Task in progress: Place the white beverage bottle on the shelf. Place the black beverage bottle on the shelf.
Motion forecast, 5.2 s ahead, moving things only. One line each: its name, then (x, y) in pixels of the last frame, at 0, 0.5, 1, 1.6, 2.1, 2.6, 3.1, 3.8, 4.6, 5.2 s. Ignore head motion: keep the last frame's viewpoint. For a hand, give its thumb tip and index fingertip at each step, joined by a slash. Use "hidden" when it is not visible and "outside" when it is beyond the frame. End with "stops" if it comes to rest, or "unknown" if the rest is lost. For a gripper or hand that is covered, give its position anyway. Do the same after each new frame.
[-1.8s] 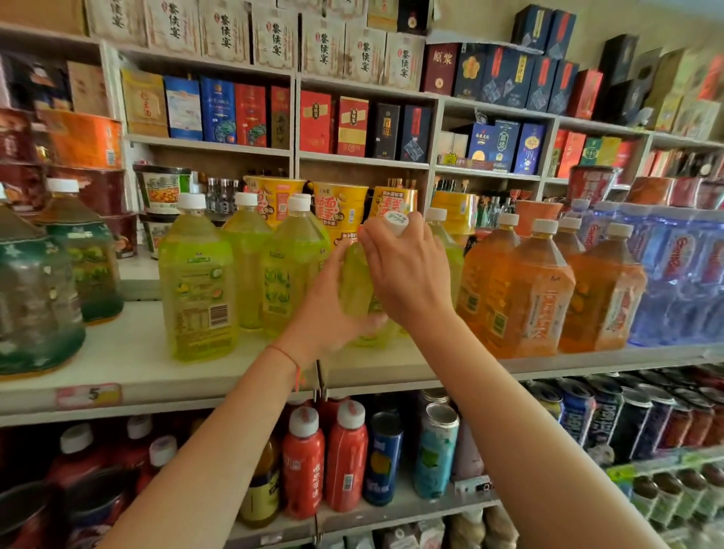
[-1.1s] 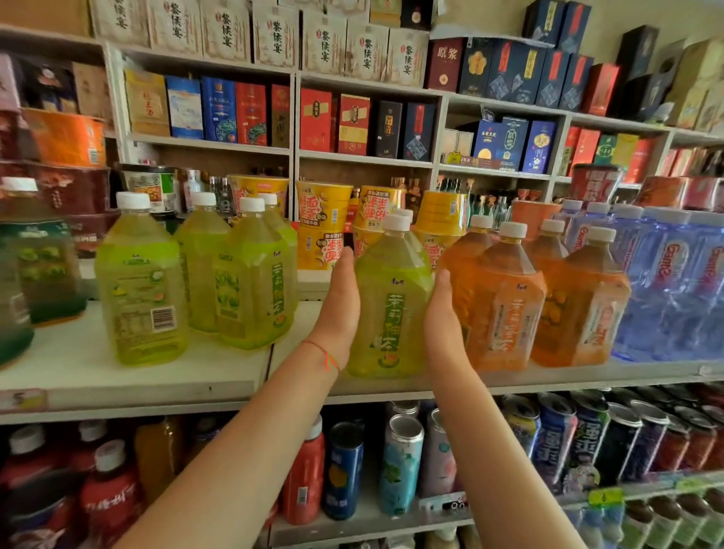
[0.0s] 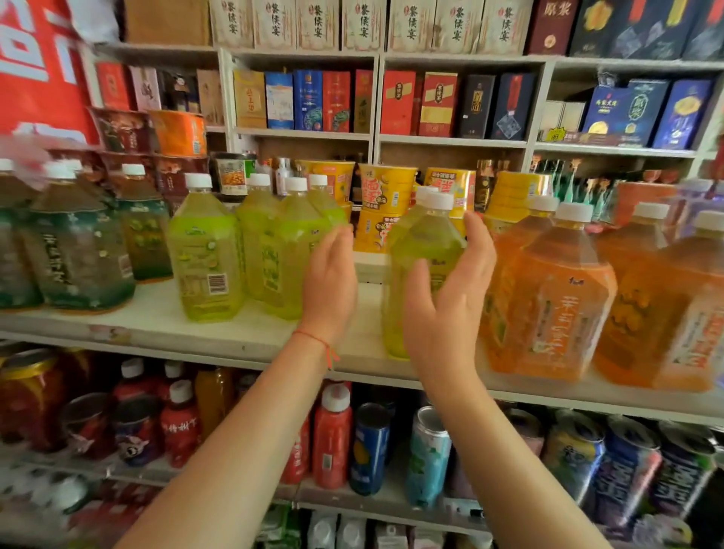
light green tea bottle: (294, 251) (295, 250) (326, 254) (304, 236) stops
light green tea bottle: (325, 221) (325, 221) (325, 221) (325, 221) (317, 237) (309, 241) (262, 256) (325, 278) (337, 275) (325, 275)
left hand: (345, 227)/(370, 231) (230, 239)/(234, 209) (239, 258)/(238, 237) (212, 253)/(211, 239) (224, 227)/(231, 232) (219, 226)/(233, 233) (236, 262)/(211, 190) (330, 257)/(294, 221) (353, 260)/(317, 224) (335, 251)/(320, 226)
right hand: (428, 258)/(464, 217) (261, 262)/(325, 207) (290, 257)/(373, 222) (266, 267)/(295, 232) (285, 220)/(292, 187) (282, 186)/(305, 174) (240, 216)/(249, 228) (308, 194)/(329, 194) (326, 203)/(340, 195) (297, 203)/(340, 219)

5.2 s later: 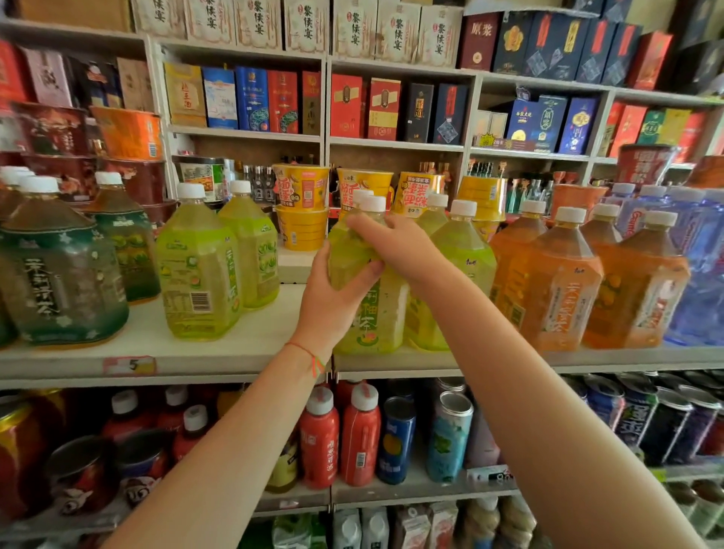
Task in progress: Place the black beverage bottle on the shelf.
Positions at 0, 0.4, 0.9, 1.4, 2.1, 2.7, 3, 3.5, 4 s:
light green tea bottle: (249, 247) (249, 247) (249, 247) (246, 245) (276, 248) (245, 239) (227, 234) (240, 238) (240, 238)
light green tea bottle: (198, 266) (198, 266) (198, 266) (191, 267) (190, 276) (218, 276) (230, 277) stops
dark green jasmine tea bottle: (59, 268) (59, 268) (59, 268) (59, 268) (59, 268) (59, 268) (59, 268) (59, 268) (38, 266)
left hand: (387, 258)/(349, 234) (319, 229)/(345, 242) (294, 232)/(280, 212) (203, 256)/(164, 222) (188, 265)/(172, 224) (167, 222)/(222, 241) (178, 221)/(208, 229) (175, 222)/(202, 233) outside/(1, 196)
right hand: (341, 214)/(366, 227) (395, 224)/(369, 248) (361, 217)/(381, 186) (239, 255)/(273, 233) (242, 252)/(286, 234) (257, 255)/(242, 253) (271, 243)/(265, 260) (246, 236)/(280, 208) (26, 241)/(101, 225)

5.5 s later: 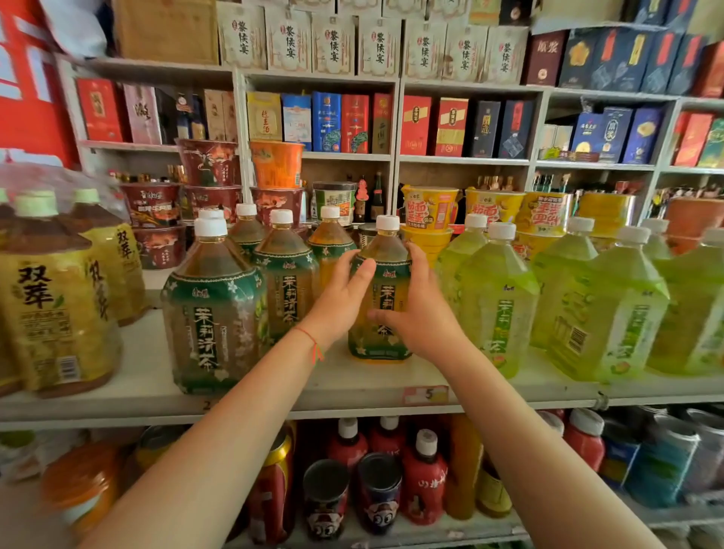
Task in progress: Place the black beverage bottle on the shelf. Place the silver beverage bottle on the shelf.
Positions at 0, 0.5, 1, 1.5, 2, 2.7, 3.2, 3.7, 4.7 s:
dark green jasmine tea bottle: (382, 297) (380, 268) stops
dark green jasmine tea bottle: (285, 283) (324, 281) (300, 286) (346, 313) (399, 311) stops
dark green jasmine tea bottle: (330, 255) (330, 255) (330, 255) (330, 255) (330, 255) (330, 272) (318, 274) (301, 286) (266, 265)
dark green jasmine tea bottle: (214, 314) (214, 314) (214, 314) (214, 314) (214, 314) (220, 308) (214, 310) (212, 309) (278, 315)
left hand: (371, 258)/(362, 245) (307, 269)/(310, 230) (248, 258)/(254, 261) (344, 288)/(313, 241) (418, 308)/(370, 265) (242, 285)/(223, 254) (236, 284)/(223, 255) (238, 283)/(224, 254) (291, 325)/(279, 289)
right hand: (366, 313)/(410, 243) (316, 242)/(313, 215) (270, 228)/(280, 247) (309, 231)/(328, 262) (376, 236)/(396, 244) (294, 254)/(320, 211) (297, 224)/(302, 220) (281, 214)/(292, 195) (272, 228)/(268, 237)

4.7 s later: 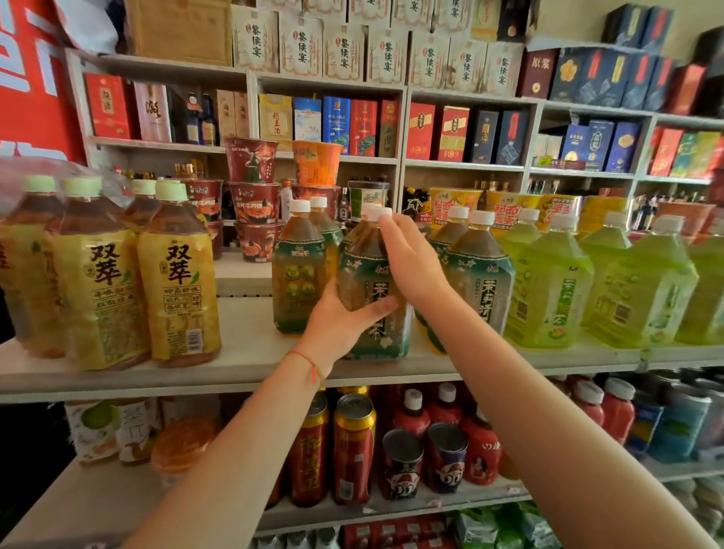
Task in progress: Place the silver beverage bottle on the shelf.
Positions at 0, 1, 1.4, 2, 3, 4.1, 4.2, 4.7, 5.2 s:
dark green jasmine tea bottle: (376, 292) (397, 285) stops
dark green jasmine tea bottle: (299, 272) (287, 269) (243, 269) (227, 266) (229, 267) (279, 286) (287, 284) (284, 282) (293, 286)
dark green jasmine tea bottle: (325, 247) (325, 247) (325, 247) (313, 258) (281, 265) hidden hidden hidden (283, 241)
left hand: (400, 299)/(368, 272) (210, 260)/(200, 228) (213, 263)/(201, 228) (210, 262)/(200, 228) (207, 268)/(189, 223) (300, 292)/(260, 255) (307, 295)/(274, 255) (305, 272)/(290, 262) (294, 258)/(281, 258)
right hand: (385, 214)/(375, 223) (260, 261)/(309, 222) (234, 262)/(276, 241) (299, 207)/(321, 214) (227, 200)/(245, 184) (265, 206)/(284, 203) (274, 198)/(311, 209) (311, 218)/(298, 250) (334, 243)/(329, 268)

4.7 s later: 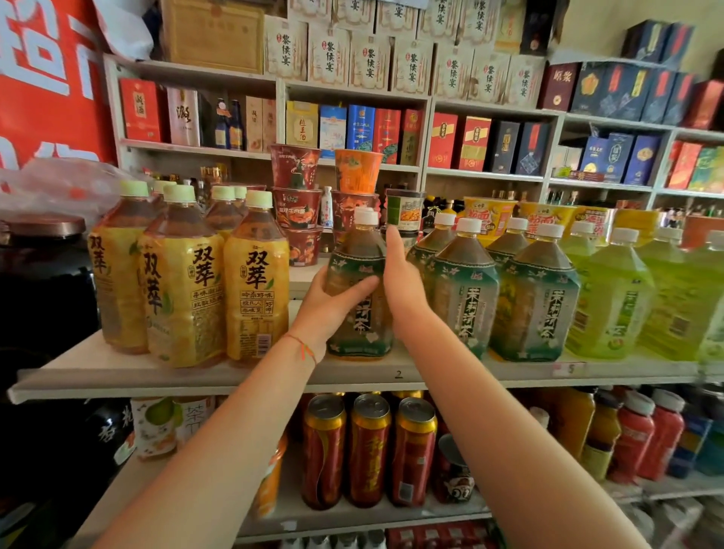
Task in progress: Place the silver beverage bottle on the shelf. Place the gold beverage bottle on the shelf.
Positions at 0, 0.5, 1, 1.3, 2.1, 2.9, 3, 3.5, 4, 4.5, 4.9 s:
yellow-label lemon tea bottle: (257, 283) (257, 283) (257, 283) (264, 283) (281, 272) (289, 256) stops
yellow-label lemon tea bottle: (183, 283) (183, 283) (183, 283) (192, 281) (193, 284) (244, 285) (259, 282) (300, 284) (308, 285) stops
yellow-label lemon tea bottle: hidden hidden hidden (205, 241) (205, 241) (205, 241) (205, 241) (205, 241) (205, 241) (183, 255) (190, 259)
left hand: (384, 279)/(359, 268) (375, 265)/(351, 265) (306, 251)/(300, 226) (214, 244)/(178, 208) (203, 255)/(162, 210) (216, 254)/(204, 227) (237, 269)/(224, 239) (291, 318)/(254, 247) (192, 266)/(149, 238) (112, 271)/(83, 221) (93, 257)/(110, 242)
right hand: (389, 227)/(368, 258) (409, 251)/(393, 275) (348, 249)/(354, 213) (239, 268)/(297, 228) (244, 274)/(311, 231) (219, 293)/(273, 247) (247, 300)/(293, 252) (307, 306)/(333, 274) (270, 302)/(270, 284) (197, 271)/(230, 225) (181, 241)/(239, 200)

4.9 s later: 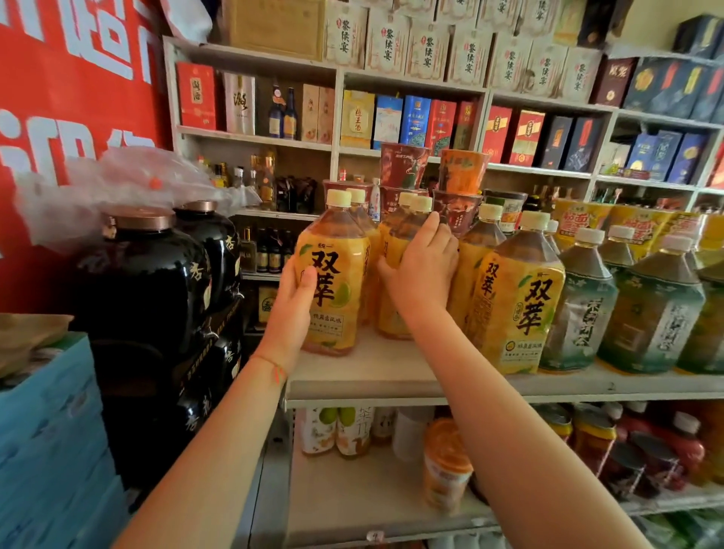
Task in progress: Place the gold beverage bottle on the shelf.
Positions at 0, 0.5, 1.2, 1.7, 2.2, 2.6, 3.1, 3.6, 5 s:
yellow-label lemon tea bottle: (331, 277) (339, 272) hidden hidden hidden hidden (338, 266) (338, 266) (248, 275)
yellow-label lemon tea bottle: (409, 272) (404, 292) (332, 289) (333, 289) (334, 289) (332, 288) (378, 291) (421, 291) (443, 286)
yellow-label lemon tea bottle: (393, 232) (396, 243) (401, 257) (401, 256) (401, 264) (403, 272) (415, 267) (401, 249) (401, 249)
yellow-label lemon tea bottle: (363, 232) hidden hidden hidden hidden hidden hidden hidden (347, 256)
left hand: (317, 268)/(316, 251) (360, 290)/(321, 249) (349, 289)/(322, 255) (347, 289)/(322, 253) (348, 285)/(322, 255) (350, 283)/(323, 267) (389, 323)/(360, 289) (421, 305)/(398, 284) (270, 269)/(233, 271)
right hand: (380, 251)/(442, 212) (365, 269)/(433, 213) (408, 251)/(420, 223) (373, 251)/(422, 208) (372, 262)/(427, 215) (372, 272)/(434, 216) (433, 253)/(431, 239) (438, 277)/(452, 236) (307, 237)/(361, 201)

